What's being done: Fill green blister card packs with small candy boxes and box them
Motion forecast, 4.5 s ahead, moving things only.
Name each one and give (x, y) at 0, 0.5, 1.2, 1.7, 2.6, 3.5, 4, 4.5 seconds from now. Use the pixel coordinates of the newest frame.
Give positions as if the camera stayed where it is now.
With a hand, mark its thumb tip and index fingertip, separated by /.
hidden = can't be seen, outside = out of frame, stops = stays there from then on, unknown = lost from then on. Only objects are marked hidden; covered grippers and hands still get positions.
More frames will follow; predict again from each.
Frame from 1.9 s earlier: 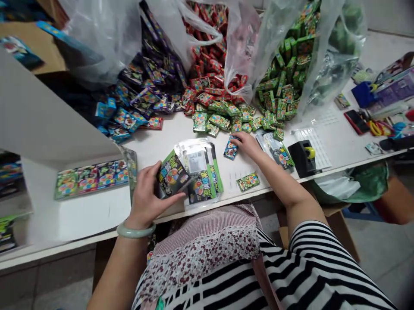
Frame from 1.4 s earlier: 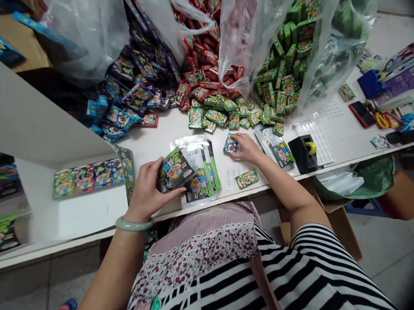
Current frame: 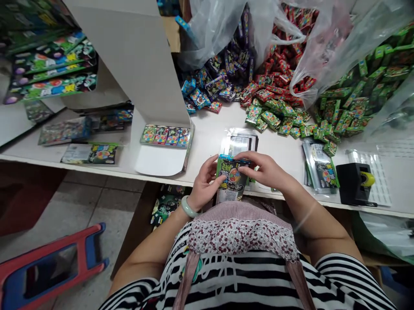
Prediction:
green blister card pack: (231, 178) (216, 179) (216, 178) (205, 178) (236, 168) (255, 177) stops
blue candy box: (228, 159) (222, 161) (222, 160) (218, 164) hidden hidden hidden hidden
white sheet of round stickers: (277, 179) (277, 179) (277, 179) (277, 179) (277, 179) (293, 156) (293, 147) (284, 144)
left hand: (225, 177)/(218, 156) (215, 177)/(209, 159) (214, 161)/(213, 159) (209, 160)/(209, 165) (223, 150)/(221, 146) (281, 188)/(286, 179) (283, 143)/(276, 141) (272, 141)/(267, 138)
right hand: (239, 169)/(232, 160) (235, 170)/(240, 154) (232, 164)/(233, 159) (223, 164)/(230, 166) (296, 172)/(293, 167) (309, 157)/(304, 156) (312, 150)/(309, 145) (302, 149)/(315, 138)

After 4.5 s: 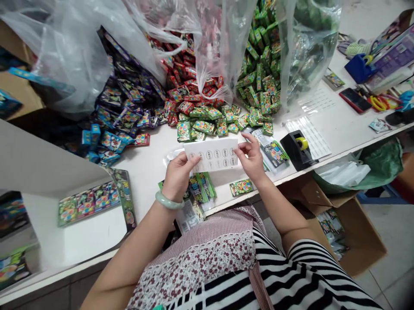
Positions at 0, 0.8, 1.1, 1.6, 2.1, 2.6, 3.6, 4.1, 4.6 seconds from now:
white sheet of round stickers: (212, 155) (210, 163) (208, 162) (204, 181) (204, 183) (204, 181) (203, 190) (206, 186) (212, 186)
left hand: (200, 156)/(199, 153) (195, 162)/(193, 149) (188, 160)/(190, 160) (185, 163)/(183, 168) (188, 167)/(185, 167) (195, 170)/(192, 169) (190, 168)/(186, 173) (191, 170)/(187, 170) (199, 169)/(194, 167)
right hand: (234, 149)/(240, 133) (224, 157)/(224, 146) (225, 154)/(225, 156) (219, 158)/(225, 164) (218, 161)/(224, 165) (212, 167)/(220, 169) (215, 170)/(223, 172) (220, 167)/(225, 169) (223, 170)/(226, 163)

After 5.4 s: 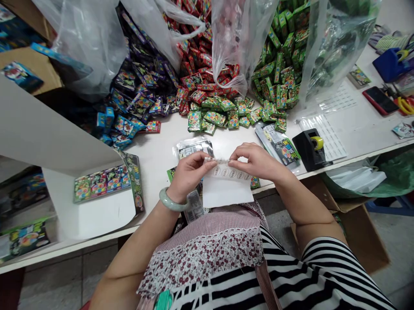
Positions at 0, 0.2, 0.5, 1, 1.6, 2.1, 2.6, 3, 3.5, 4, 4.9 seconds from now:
green blister card pack: (193, 205) (193, 205) (193, 205) (193, 205) (193, 205) (193, 205) (193, 205) (193, 205) (193, 205) (183, 194) (137, 224)
white sheet of round stickers: (227, 183) (226, 182) (219, 166) (220, 158) (227, 158) (247, 170) (247, 173) (247, 175) (246, 176) (223, 189) (223, 189)
green candy box: (255, 183) (255, 183) (255, 183) (247, 180) (275, 154) (248, 172) stops
left hand: (218, 163)/(213, 163) (219, 162)/(212, 163) (206, 152)/(199, 151) (210, 144)/(205, 140) (213, 144)/(209, 140) (234, 159)/(233, 157) (234, 162)/(235, 161) (234, 164)/(236, 163) (237, 164)/(240, 163) (174, 175)/(172, 167) (165, 187)/(165, 183)
right hand: (229, 163)/(232, 166) (226, 164)/(226, 163) (250, 162)/(249, 158) (258, 179)/(252, 173) (272, 165)/(275, 153) (251, 178)/(247, 171) (260, 158)/(259, 160) (258, 180)/(249, 164) (257, 176)/(247, 163) (214, 176)/(213, 175) (165, 181)/(170, 181)

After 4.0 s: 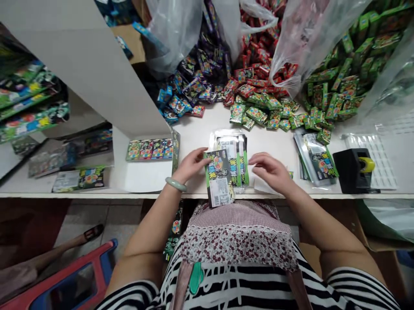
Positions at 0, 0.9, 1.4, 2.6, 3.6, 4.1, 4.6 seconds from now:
green blister card pack: (219, 177) (199, 189) (199, 186) (138, 156) (149, 148) stops
left hand: (209, 159)/(208, 151) (209, 166)/(209, 163) (216, 165)/(209, 162) (125, 161)/(126, 149) (150, 156)/(154, 144) (147, 156)/(144, 164) (145, 151)/(148, 157)
right hand: (253, 169)/(251, 167) (212, 161)/(215, 162) (212, 160)/(215, 161) (217, 167)/(221, 166) (174, 189)/(175, 188) (174, 188)/(173, 188) (172, 190)/(170, 188)

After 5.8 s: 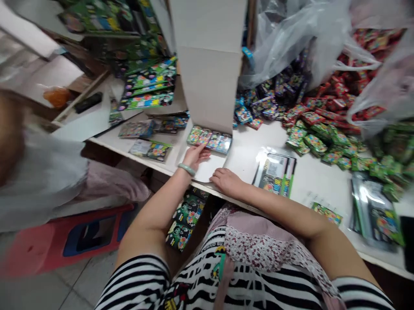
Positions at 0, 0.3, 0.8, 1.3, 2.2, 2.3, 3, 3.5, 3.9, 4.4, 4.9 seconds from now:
green blister card pack: (210, 139) (219, 140) stops
green blister card pack: (272, 174) (272, 174) (274, 182) (272, 178) (297, 164) (287, 161) (285, 181) (291, 201) (296, 204) stops
left hand: (207, 141)/(205, 147) (211, 147)/(201, 144) (264, 171)/(257, 169) (266, 166)/(259, 167) (267, 158)/(271, 153) (263, 152)/(265, 145) (270, 181)/(266, 168) (273, 183)/(274, 167) (276, 173)/(276, 164) (286, 176)/(278, 173) (279, 186)/(279, 181)
right hand: (213, 185)/(209, 182) (259, 168)/(254, 158) (272, 173)/(276, 154) (277, 164)/(277, 153) (293, 153)/(284, 152) (302, 151)/(301, 137) (285, 184)/(289, 184) (294, 191)/(299, 174) (300, 181)/(300, 180) (294, 181)/(298, 180) (295, 191)/(296, 194)

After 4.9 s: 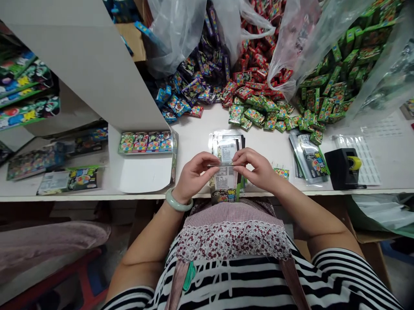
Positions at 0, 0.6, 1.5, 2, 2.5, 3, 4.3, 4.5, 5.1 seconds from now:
green blister card pack: (225, 183) (224, 178) (228, 180) (223, 182) (220, 182) (92, 172) (211, 152) (205, 151) (209, 153)
green candy box: hidden hidden hidden hidden hidden hidden (269, 110) (273, 116) (261, 140)
left hand: (218, 168)/(218, 164) (213, 161)/(210, 159) (219, 163)/(217, 161) (216, 162)/(216, 165) (221, 163)/(214, 160) (91, 180)/(43, 167) (216, 169)/(205, 137) (212, 168)/(201, 137) (216, 169)/(205, 139)
right hand: (234, 168)/(236, 169) (280, 157)/(275, 155) (284, 159)/(285, 162) (221, 159)/(226, 161) (220, 158)/(223, 158) (227, 152)/(227, 148) (266, 112)/(269, 102) (269, 120)/(268, 112) (272, 139)/(267, 133)

